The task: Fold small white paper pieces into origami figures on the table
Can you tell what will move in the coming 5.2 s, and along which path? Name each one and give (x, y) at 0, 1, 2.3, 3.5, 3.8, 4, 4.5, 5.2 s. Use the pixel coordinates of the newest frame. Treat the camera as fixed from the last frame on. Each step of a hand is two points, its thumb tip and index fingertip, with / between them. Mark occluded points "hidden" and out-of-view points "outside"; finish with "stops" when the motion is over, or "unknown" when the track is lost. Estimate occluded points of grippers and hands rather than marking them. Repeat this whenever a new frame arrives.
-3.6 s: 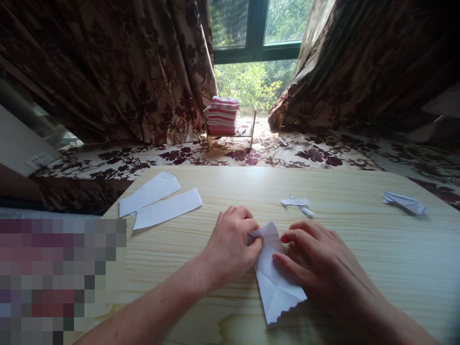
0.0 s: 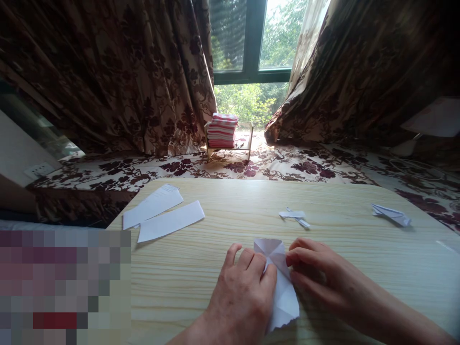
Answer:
creased white paper with jagged edge: (280, 285) (279, 287) (298, 280) (291, 272) (291, 274) (293, 276) stops
left hand: (269, 282)/(275, 274) (267, 282)/(272, 268) (300, 257)/(304, 268) (288, 246)/(295, 251) (287, 246)/(292, 244) (288, 246)/(293, 246) (288, 244)/(297, 256) (296, 245)/(305, 256)
right hand: (289, 269)/(287, 278) (285, 272)/(283, 279) (304, 248)/(306, 260) (299, 256)/(297, 258) (298, 255)/(293, 255) (297, 255)/(294, 256) (298, 255)/(294, 258) (294, 259)/(293, 258)

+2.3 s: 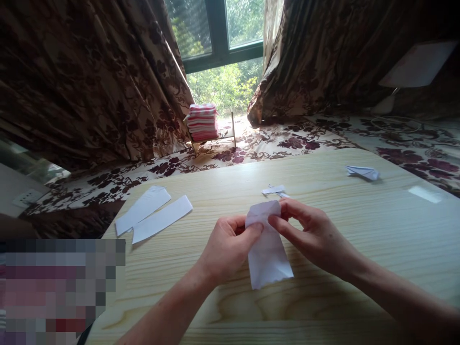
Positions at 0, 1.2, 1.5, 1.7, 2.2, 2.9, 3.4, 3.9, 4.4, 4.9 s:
creased white paper with jagged edge: (267, 245) (262, 240) (263, 241) (264, 243) (265, 244) (264, 244) (261, 236) (266, 245) (267, 246) (262, 248)
left hand: (267, 225)/(273, 234) (258, 219)/(265, 222) (257, 219)/(262, 217) (257, 218)/(263, 218) (258, 217)/(268, 226) (262, 216)/(272, 224) (246, 222)/(250, 226) (251, 229)/(253, 233) (251, 228)/(257, 233) (252, 228)/(257, 231)
right hand: (272, 217)/(275, 227) (269, 225)/(266, 227) (268, 225)/(265, 226) (267, 225)/(264, 226) (268, 224)/(264, 227) (265, 228)/(263, 228) (270, 222)/(274, 230) (270, 226)/(277, 234) (269, 227)/(273, 233) (263, 222)/(252, 222)

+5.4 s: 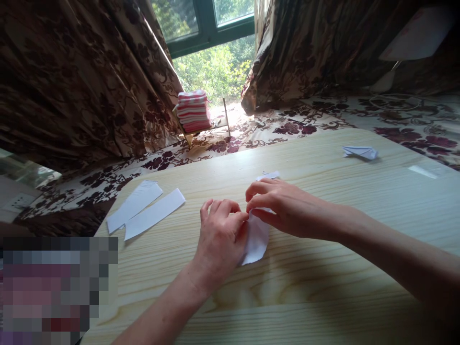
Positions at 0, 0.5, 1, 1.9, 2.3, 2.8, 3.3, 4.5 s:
creased white paper with jagged edge: (256, 237) (258, 245) (255, 249) (259, 252) (262, 256) stops
left hand: (244, 221)/(250, 222) (247, 228)/(252, 230) (245, 236)/(249, 240) (250, 244)/(253, 245) (251, 244)/(254, 243) (251, 245)/(253, 244) (249, 249)/(253, 247) (243, 252)/(251, 252)
right hand: (254, 212)/(254, 220) (259, 217)/(262, 229) (256, 225)/(259, 235) (269, 240)/(281, 244) (265, 234)/(266, 240) (268, 245)/(259, 242) (279, 252)/(269, 250) (281, 255)/(264, 247)

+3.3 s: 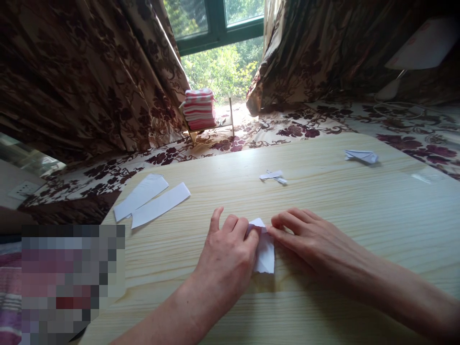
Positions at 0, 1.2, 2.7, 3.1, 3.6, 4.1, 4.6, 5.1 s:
creased white paper with jagged edge: (263, 247) (260, 247) (249, 226) (258, 238) (265, 247) (266, 246) (270, 236) (261, 236)
left hand: (252, 240)/(255, 239) (246, 242)/(253, 243) (245, 217)/(246, 218) (248, 229)/(244, 238) (252, 235)/(249, 238) (252, 226)/(248, 228) (247, 209)/(253, 213) (251, 222)/(263, 231)
right hand: (279, 244)/(270, 242) (281, 247)/(265, 239) (286, 230)/(262, 224) (269, 236)/(275, 230) (270, 228)/(266, 231) (271, 224)/(263, 227) (270, 211)/(265, 214) (270, 223)/(250, 207)

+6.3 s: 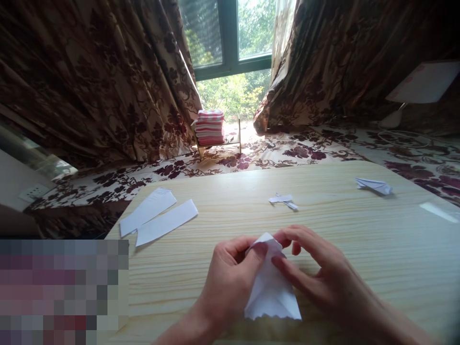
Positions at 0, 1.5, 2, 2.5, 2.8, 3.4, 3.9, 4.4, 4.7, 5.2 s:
creased white paper with jagged edge: (271, 279) (285, 279) (280, 275) (275, 280) (275, 284) (275, 288) (279, 290) (275, 289) (275, 290) (274, 295)
left hand: (269, 245)/(281, 256) (275, 246)/(283, 255) (259, 245)/(269, 247) (261, 265)/(260, 260) (264, 268)/(265, 267) (258, 279)/(260, 282) (263, 293)/(272, 275) (264, 283)/(265, 265) (263, 285)/(266, 261) (260, 287)/(266, 270)
right hand: (280, 252)/(275, 245) (286, 247)/(279, 255) (279, 247)/(276, 255) (278, 254)/(274, 252) (275, 256)/(274, 260) (276, 257)/(276, 265) (277, 259)/(279, 268) (276, 263)/(267, 263) (281, 267)/(267, 268) (285, 273)/(271, 263)

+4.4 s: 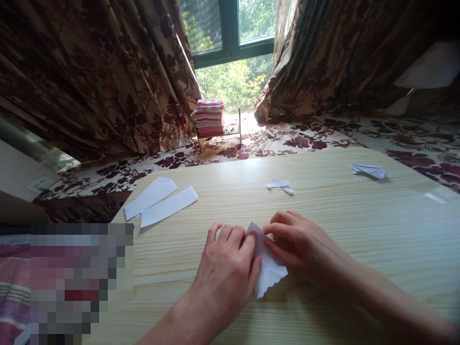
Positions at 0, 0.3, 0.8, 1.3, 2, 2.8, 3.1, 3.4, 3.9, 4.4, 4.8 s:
creased white paper with jagged edge: (266, 261) (266, 261) (265, 266) (266, 267) (266, 266) (249, 270) (250, 263) (274, 227) (258, 229) stops
left hand: (256, 255)/(258, 241) (256, 257)/(259, 238) (253, 258)/(259, 246) (250, 257)/(257, 252) (252, 265)/(257, 259) (239, 252)/(240, 255) (246, 233)/(245, 221) (256, 210)/(252, 205) (255, 213)/(263, 217) (249, 205)/(263, 212) (258, 213)/(262, 212)
right hand: (268, 239)/(260, 240) (273, 242)/(260, 243) (276, 248)/(264, 240) (281, 255)/(276, 253) (290, 264)/(278, 264) (271, 254)/(264, 247) (262, 241)/(268, 247) (267, 199)/(267, 209) (266, 220)/(253, 217) (278, 221)/(255, 219) (269, 224)/(253, 215)

